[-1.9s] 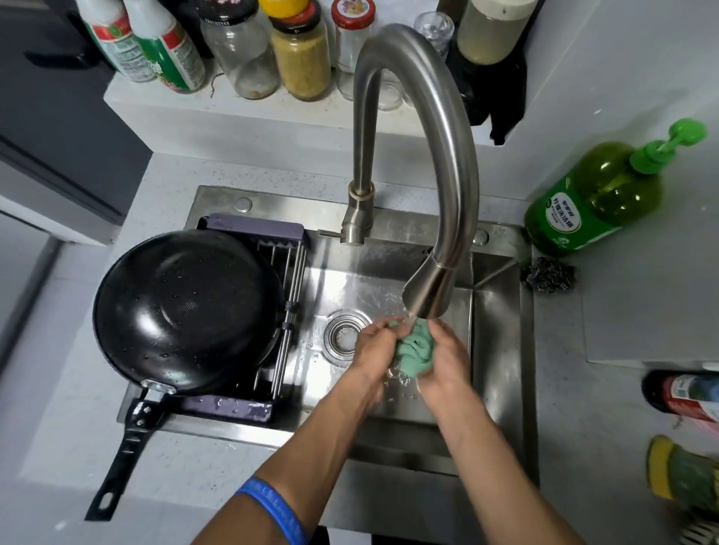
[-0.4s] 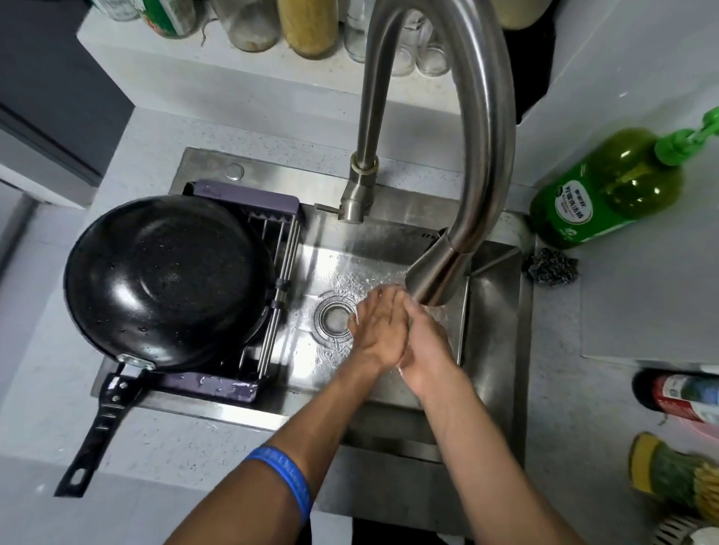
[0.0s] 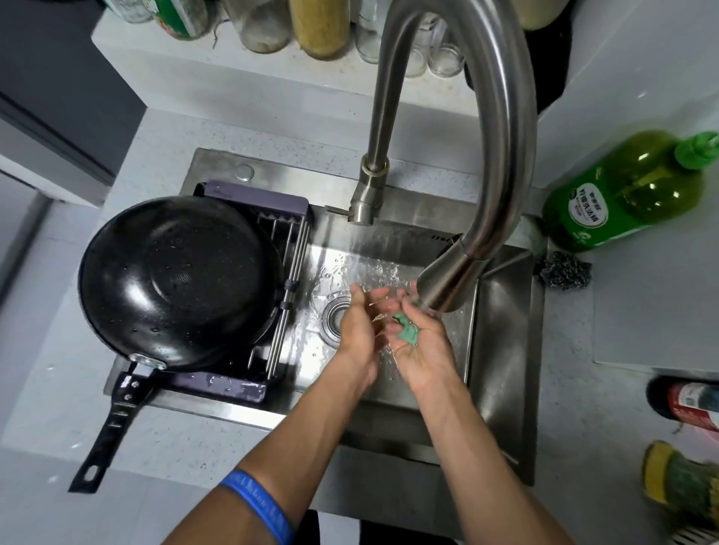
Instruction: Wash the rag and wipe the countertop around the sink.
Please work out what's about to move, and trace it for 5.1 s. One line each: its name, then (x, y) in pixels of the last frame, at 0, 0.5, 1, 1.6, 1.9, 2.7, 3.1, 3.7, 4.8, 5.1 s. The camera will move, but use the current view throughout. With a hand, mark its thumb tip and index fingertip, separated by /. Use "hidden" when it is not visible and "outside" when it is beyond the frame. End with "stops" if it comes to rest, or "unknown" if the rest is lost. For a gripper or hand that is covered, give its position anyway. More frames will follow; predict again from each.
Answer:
green and pink rag: (407, 329) (409, 339) (401, 319) (421, 328) (417, 325) (424, 322) (428, 321) (407, 354) (317, 414) (308, 415)
left hand: (355, 285)/(393, 293) (406, 306)/(416, 307) (365, 287)/(361, 311) (370, 327)/(369, 315) (397, 275)/(437, 302) (412, 308)/(426, 308) (418, 303)/(435, 314) (372, 313)/(394, 323) (314, 419)/(299, 417) (272, 403)/(269, 387)
right hand: (390, 304)/(398, 294) (409, 297)/(400, 306) (449, 300)/(432, 310) (421, 314)/(425, 299) (418, 300)/(409, 292) (414, 304)/(415, 297) (417, 301)/(405, 304) (398, 333)/(397, 331) (344, 386)/(332, 387) (349, 429)/(348, 408)

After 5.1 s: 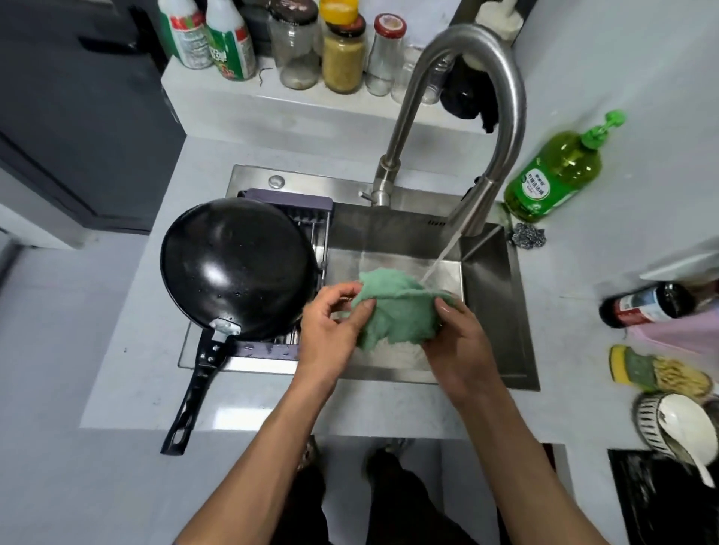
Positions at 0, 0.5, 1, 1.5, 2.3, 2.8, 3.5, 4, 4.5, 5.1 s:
green and pink rag: (398, 308) (458, 384) (521, 394) (521, 391) (354, 391) (339, 389) (208, 381) (153, 376) (138, 330) (171, 212)
black wok: (238, 269) (238, 269) (238, 269) (238, 269) (238, 269) (244, 264) (249, 270) (254, 271) (253, 275) (240, 275)
left hand: (371, 303)/(369, 291) (454, 357)/(450, 356) (506, 401)/(500, 389) (457, 395)/(465, 382) (279, 408)/(293, 394) (194, 426)/(181, 413) (172, 440)/(194, 425) (176, 394)/(165, 370) (168, 358)/(163, 327) (171, 240)/(183, 219)
right hand: (433, 303)/(427, 294) (472, 362)/(476, 343) (536, 388)/(536, 370) (516, 405)/(517, 373) (336, 409)/(347, 371) (299, 401)/(325, 372) (193, 390)/(196, 389) (196, 391)/(208, 395) (198, 354)/(213, 373) (167, 238)/(180, 245)

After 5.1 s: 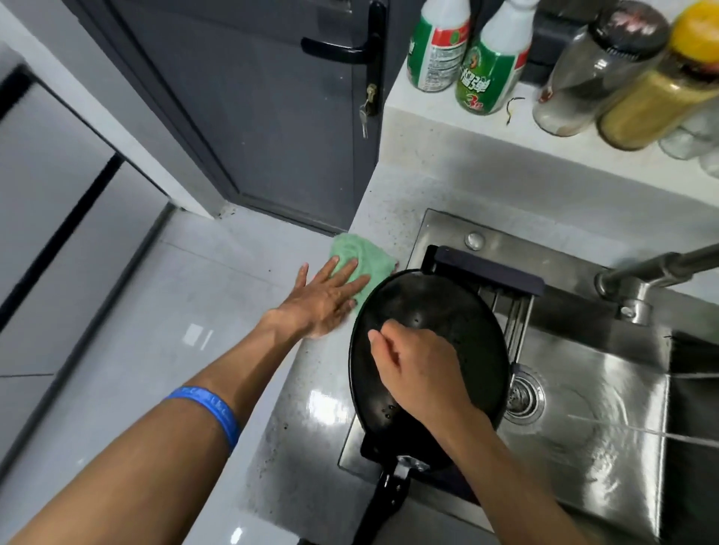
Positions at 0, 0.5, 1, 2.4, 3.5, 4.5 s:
green and pink rag: (359, 267) (380, 224) (434, 205) (574, 340) outside (710, 296)
curved steel faucet spout: (688, 264) (688, 264) (688, 264) (688, 264) outside outside
left hand: (353, 301)/(367, 274) (348, 243)/(369, 231) (410, 245)/(423, 246) (528, 295)/(540, 289) outside (690, 377)/(693, 356)
right hand: (375, 332)/(395, 354) (385, 233)/(372, 226) (423, 237)/(432, 197) (581, 347)/(578, 333) outside (705, 308)/(711, 278)

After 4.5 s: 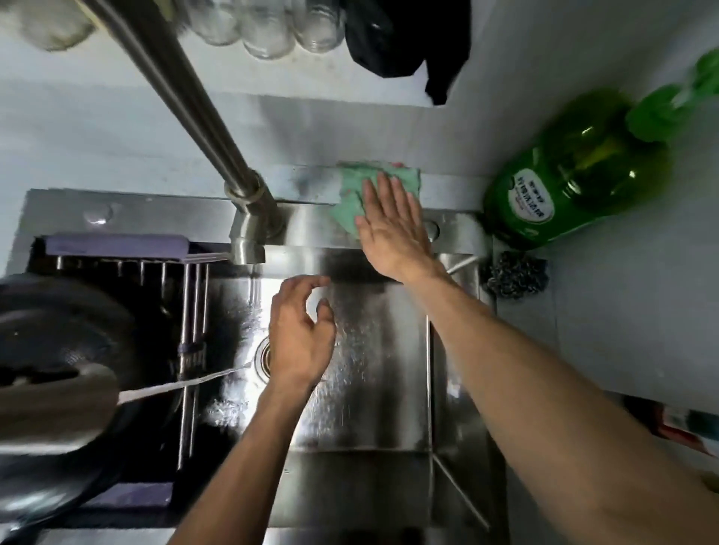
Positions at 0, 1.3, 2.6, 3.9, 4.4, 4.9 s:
green and pink rag: (376, 200) (551, 335) (511, 243) (518, 297) (517, 368) (492, 412)
green dish soap pump bottle: (575, 171) (573, 188) (497, 175) (573, 177) stops
steel wool scrubber: (517, 275) (517, 275) (517, 275) (491, 357) (511, 259) (515, 267)
left hand: (327, 304)/(335, 278) (709, 116)/(681, 92) (583, 73)/(574, 80) (500, 393)/(502, 372) (507, 294)/(524, 268) (497, 266)/(497, 224)
right hand: (368, 216)/(375, 180) (559, 310)/(551, 296) (493, 269)/(482, 238) (519, 319)/(509, 296) (526, 405)/(506, 375) (508, 444)/(488, 421)

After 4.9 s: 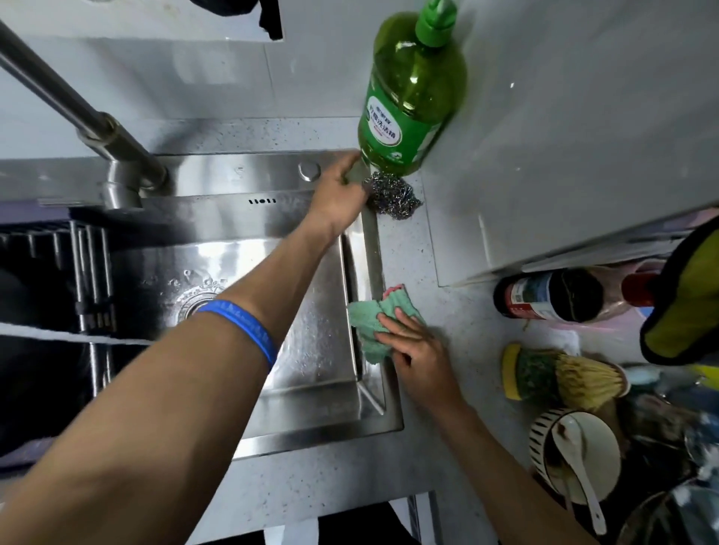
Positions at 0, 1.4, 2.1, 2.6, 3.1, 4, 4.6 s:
green and pink rag: (382, 323) (211, 401) (168, 330) hidden hidden (185, 352) hidden
curved steel faucet spout: (47, 81) outside outside stops
left hand: (361, 190)/(360, 153) (41, 418)/(8, 290) (145, 311)/(179, 308) unknown
right hand: (397, 347)/(378, 330) (230, 393)/(217, 377) (180, 301)/(165, 311) unknown

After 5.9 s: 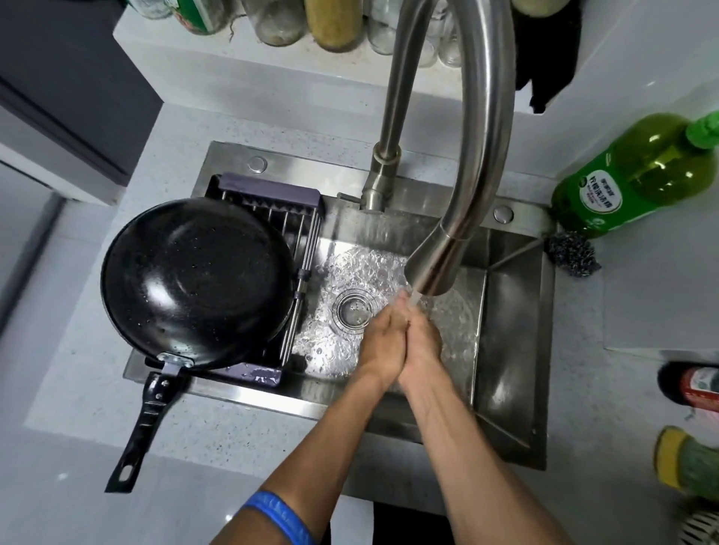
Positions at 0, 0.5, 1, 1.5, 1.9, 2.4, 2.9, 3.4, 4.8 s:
green and pink rag: hidden hidden (508, 353) (519, 328) (524, 339) (584, 366) (654, 435) (571, 482) (596, 365)
left hand: (402, 299)/(419, 308) (415, 331)/(424, 340) (496, 311)/(510, 337) (527, 333)/(526, 317) (528, 332)/(522, 333) (584, 347)/(604, 358) (647, 409)/(656, 394) (518, 500)/(536, 505) (564, 332)/(577, 322)
right hand: (399, 299)/(389, 305) (427, 302)/(426, 317) (538, 326)/(493, 330) (578, 329)/(552, 327) (541, 354)/(550, 317) (577, 381)/(589, 381) outside outside (603, 410)/(599, 384)

